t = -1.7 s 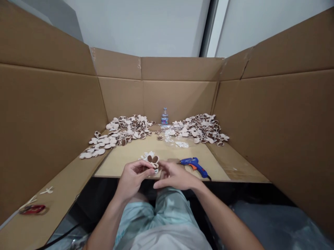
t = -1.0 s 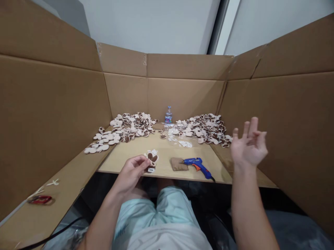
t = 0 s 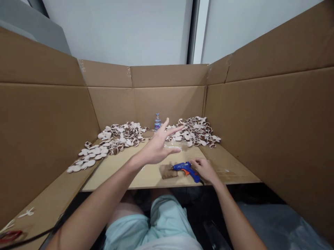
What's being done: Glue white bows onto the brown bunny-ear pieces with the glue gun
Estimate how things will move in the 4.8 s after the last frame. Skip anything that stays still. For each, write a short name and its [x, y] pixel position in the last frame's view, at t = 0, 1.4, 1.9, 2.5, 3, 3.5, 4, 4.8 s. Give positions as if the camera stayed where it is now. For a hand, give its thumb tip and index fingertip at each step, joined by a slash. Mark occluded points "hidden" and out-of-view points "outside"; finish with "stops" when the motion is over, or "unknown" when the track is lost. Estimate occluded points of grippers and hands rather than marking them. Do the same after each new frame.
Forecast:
blue hot glue gun: [186, 168] [186, 168] [186, 167] [189, 159] [187, 156] [174, 167] [174, 167] [182, 159]
brown bunny-ear piece: hidden hidden hidden [109, 161] [131, 164] [143, 171] [143, 172] [134, 167]
left hand: [179, 153]/[182, 132] [121, 154]/[121, 152] [122, 150]/[119, 147] [113, 157]/[113, 158] [134, 167]/[132, 166] [145, 176]/[146, 172] [144, 178]/[145, 173] [136, 172]/[139, 169]
right hand: [191, 159]/[189, 164] [198, 162]/[197, 155] [188, 175]/[189, 174] [190, 168]/[193, 169] [183, 164]/[188, 165] [171, 179]/[176, 178] [173, 178]/[174, 175] [179, 168]/[181, 172]

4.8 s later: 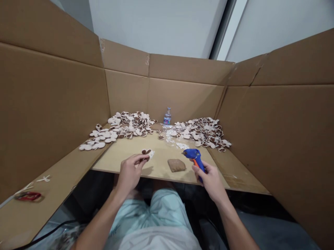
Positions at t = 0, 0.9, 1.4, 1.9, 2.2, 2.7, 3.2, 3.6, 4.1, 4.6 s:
blue hot glue gun: [195, 156] [195, 166] stops
brown bunny-ear piece: [146, 155] [134, 151] [136, 152] [139, 153] [139, 152] [141, 154] [145, 156] [146, 157] [146, 156] [130, 152]
left hand: [148, 160]/[150, 158] [134, 155]/[134, 150] [135, 157]/[135, 151] [137, 158]/[138, 153] [137, 157]/[138, 153] [142, 161]/[144, 157] [147, 165]/[147, 159] [148, 166]/[145, 162] [149, 163]/[144, 160] [138, 155]/[129, 154]
right hand: [192, 164]/[192, 168] [158, 179]/[155, 179] [146, 160]/[147, 156] [146, 158]/[146, 154] [146, 159]/[147, 159] [154, 166]/[153, 168] [152, 165]/[151, 166] [152, 165]/[153, 165] [154, 182]/[158, 163] [252, 140]/[246, 165]

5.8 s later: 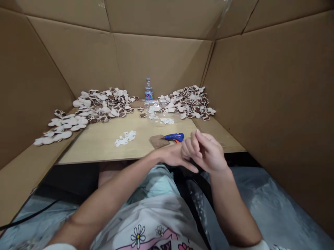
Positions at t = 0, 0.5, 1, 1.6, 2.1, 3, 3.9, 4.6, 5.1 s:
left hand: [193, 169]/[197, 153] [168, 165]/[169, 173] [137, 149]/[144, 155] [151, 167]/[154, 165] [165, 175]/[168, 172] [143, 165]/[141, 163] [138, 174]/[140, 167] [122, 184]/[134, 159] [107, 173]/[132, 154]
right hand: [198, 130]/[200, 152] [201, 136]/[208, 161] [159, 176]/[166, 187] [159, 162]/[162, 176] [155, 159]/[159, 174] [153, 162]/[144, 162] [158, 166]/[145, 165] [144, 194]/[138, 165] [127, 215]/[133, 164]

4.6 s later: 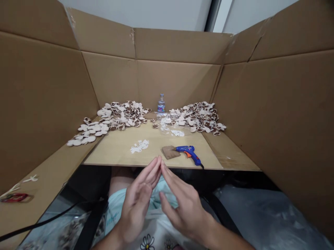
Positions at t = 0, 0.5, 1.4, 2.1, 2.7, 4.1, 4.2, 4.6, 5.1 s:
left hand: [148, 181]/[156, 161] [136, 170]/[154, 158] [128, 162]/[153, 157] [126, 161]/[155, 157] [132, 163]/[162, 162] [152, 173]/[156, 175] [153, 175]/[157, 177] [154, 176]/[157, 179] [150, 172]/[146, 169]
right hand: [163, 194]/[161, 166] [147, 212]/[155, 166] [155, 199]/[154, 167] [144, 231]/[140, 191] [163, 191]/[169, 160] [169, 164]/[155, 172] [173, 161]/[157, 170] [177, 158]/[159, 166] [191, 152]/[173, 156]

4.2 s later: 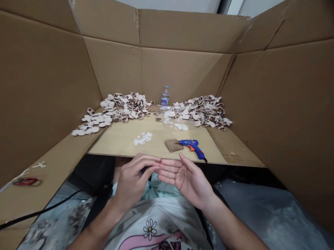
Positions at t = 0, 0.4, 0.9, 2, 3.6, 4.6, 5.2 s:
left hand: [157, 166]/[161, 168] [158, 167]/[161, 170] [154, 163]/[150, 160] [158, 162]/[168, 163] unknown
right hand: [177, 153]/[161, 162] [182, 150]/[163, 158] [197, 145]/[178, 149] [170, 166]/[167, 162] [169, 178]/[165, 165] [161, 184]/[154, 177] [193, 149]/[193, 150]

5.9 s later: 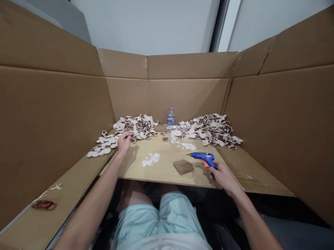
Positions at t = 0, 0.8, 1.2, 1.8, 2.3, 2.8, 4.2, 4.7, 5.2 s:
blue hot glue gun: [207, 158] [191, 165] [190, 168] [191, 169] [192, 167] [200, 163] [190, 165] stops
brown bunny-ear piece: [131, 138] [158, 167] [160, 168] [159, 168] [157, 166] [152, 162] [132, 157] [136, 158] [142, 158]
small white bow: hidden hidden hidden hidden hidden hidden [151, 156] [155, 148] [161, 168]
left hand: [133, 133]/[133, 132] [160, 170]/[156, 159] [160, 170]/[155, 160] [160, 170]/[154, 160] [159, 169]/[154, 160] [154, 165]/[150, 156] [134, 159]/[131, 159] [135, 160]/[136, 157] [140, 161]/[141, 158]
right hand: [207, 166]/[205, 166] [191, 176]/[195, 171] [193, 177]/[195, 173] [196, 176]/[198, 173] [196, 176]/[199, 173] [200, 167]/[202, 170] [153, 158]/[152, 155] [161, 148]/[161, 150] [164, 144]/[163, 147]

